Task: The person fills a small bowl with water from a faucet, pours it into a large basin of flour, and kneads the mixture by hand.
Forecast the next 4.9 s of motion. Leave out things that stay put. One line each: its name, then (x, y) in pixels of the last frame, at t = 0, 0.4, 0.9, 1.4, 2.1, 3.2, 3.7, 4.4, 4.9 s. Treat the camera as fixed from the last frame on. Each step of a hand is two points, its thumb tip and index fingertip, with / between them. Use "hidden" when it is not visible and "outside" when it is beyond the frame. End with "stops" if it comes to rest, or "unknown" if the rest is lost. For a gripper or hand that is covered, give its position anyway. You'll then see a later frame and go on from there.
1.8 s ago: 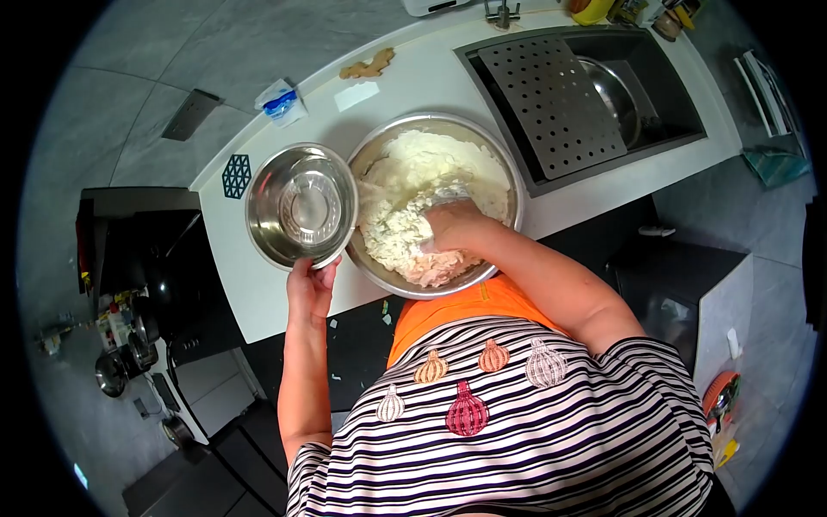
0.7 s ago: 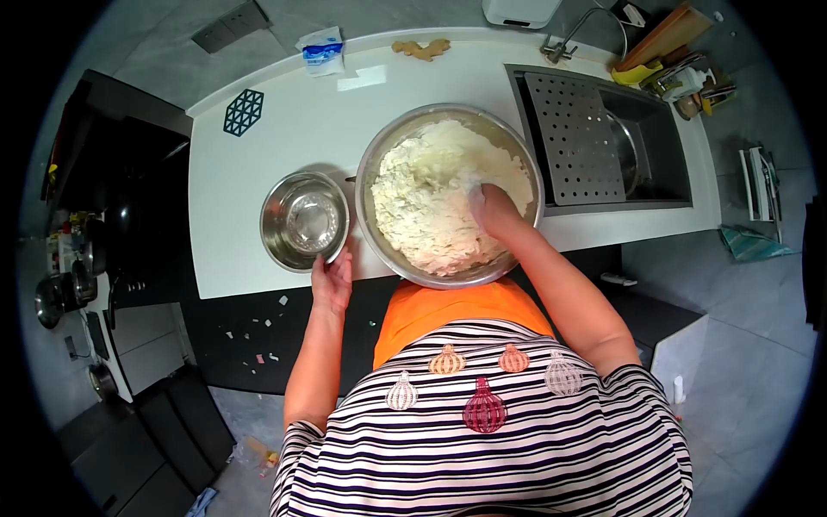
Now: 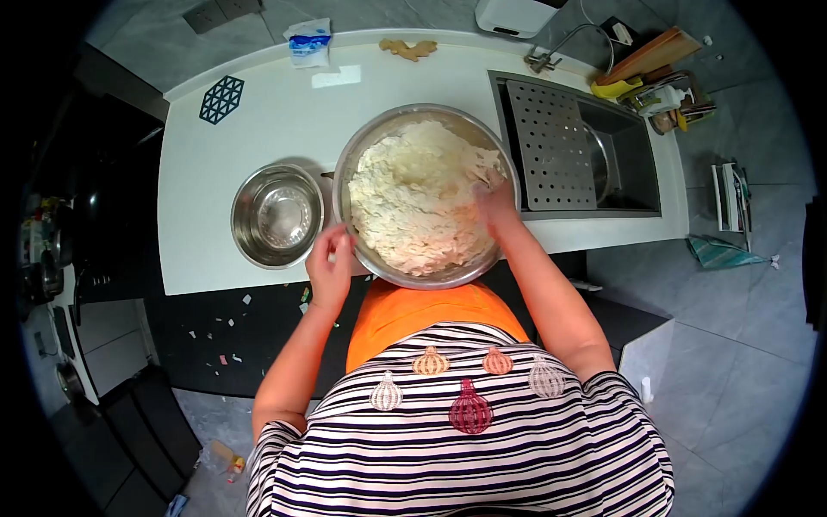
left hand: (346, 240)/(339, 226) (355, 178)/(336, 154) (351, 178)/(336, 156) (351, 178)/(337, 156) (350, 177)/(335, 156) (256, 515)/(256, 510) outside outside (318, 243)/(312, 208)
right hand: (471, 185)/(472, 166) (480, 186)/(475, 184) (454, 178)/(457, 161) (427, 176)/(434, 156) (379, 186)/(378, 174) (443, 169)/(450, 162) (448, 172)/(453, 160) stops

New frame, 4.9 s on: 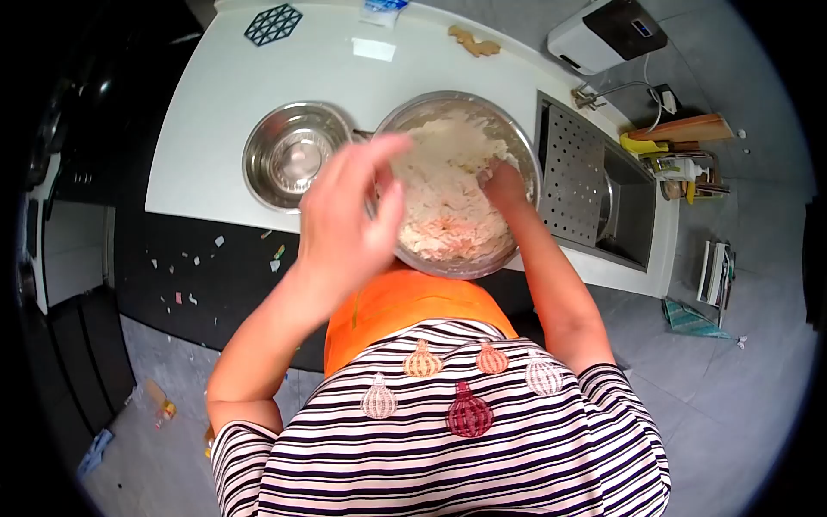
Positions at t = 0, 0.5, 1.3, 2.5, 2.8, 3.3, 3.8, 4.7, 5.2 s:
left hand: (387, 185)/(400, 145) (391, 124)/(389, 112) stops
right hand: (482, 170)/(488, 162) (438, 144)/(440, 134) (412, 170)/(419, 164) (458, 131)/(462, 131) (463, 133)/(470, 134) (490, 147)/(492, 149) (433, 137)/(431, 138) (445, 146)/(450, 155) (490, 176)/(494, 174)

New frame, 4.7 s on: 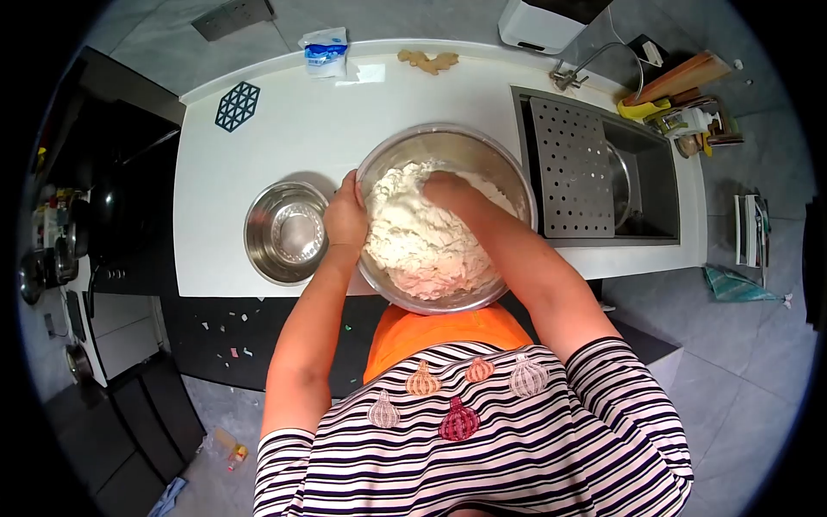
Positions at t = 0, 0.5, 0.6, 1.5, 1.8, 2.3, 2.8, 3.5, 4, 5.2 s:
right hand: (419, 187)/(429, 191) (472, 203)/(480, 196) (434, 193)/(444, 185) (458, 198)/(468, 193) (416, 199)/(421, 195) (492, 227)/(499, 227) (444, 188)/(444, 182) (430, 192)/(435, 173) (431, 217)/(439, 196) (471, 216)/(466, 201)

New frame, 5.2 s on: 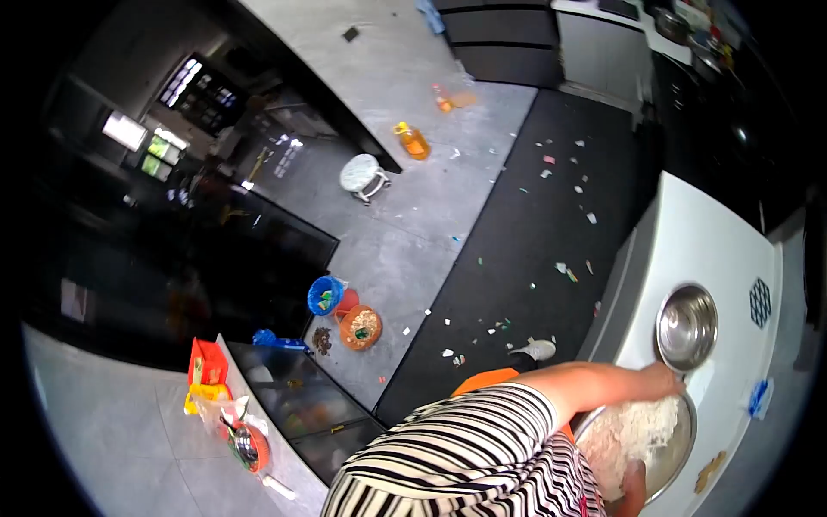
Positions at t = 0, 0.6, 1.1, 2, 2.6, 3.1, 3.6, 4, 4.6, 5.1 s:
small stainless steel bowl: (686, 327) (686, 327) (686, 327) (686, 327) (686, 327) (686, 327) (686, 327) (686, 327) (684, 323) (707, 334)
left hand: (669, 390)/(671, 387) (674, 386)/(685, 378) (674, 386)/(685, 379) (674, 387)/(686, 380) (674, 386)/(685, 381) (673, 387)/(686, 381) (676, 388)/(688, 382) (663, 382)/(674, 373) (660, 319)/(660, 329) (680, 320)/(680, 326)
right hand: (615, 464)/(623, 462) (652, 431)/(653, 438) (621, 468)/(634, 466) (602, 462)/(621, 450) (629, 476)/(641, 472) (630, 438)/(642, 427) (612, 458)/(625, 453) (620, 460)/(625, 457) (614, 440)/(607, 442) (609, 442)/(610, 438)

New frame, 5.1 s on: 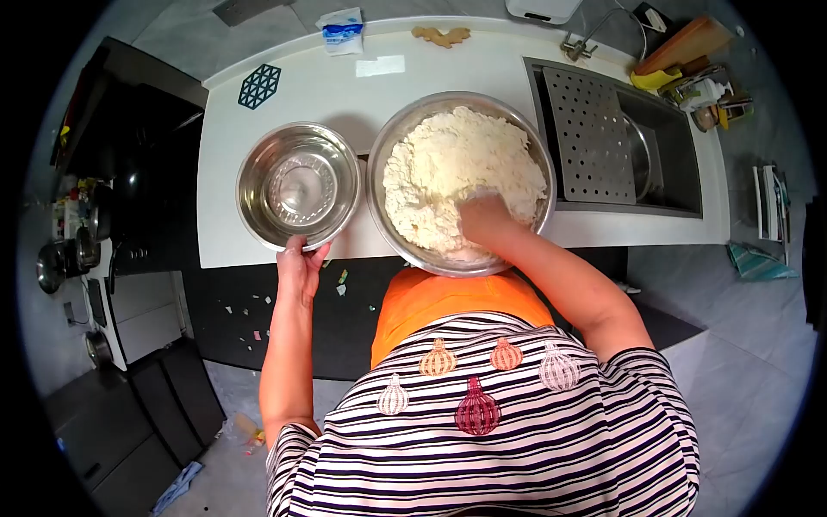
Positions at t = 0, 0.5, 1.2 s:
small stainless steel bowl: (298, 186) (359, 165) (305, 187)
left hand: (304, 235)/(310, 225) (351, 221)/(356, 207) (311, 230)/(316, 222)

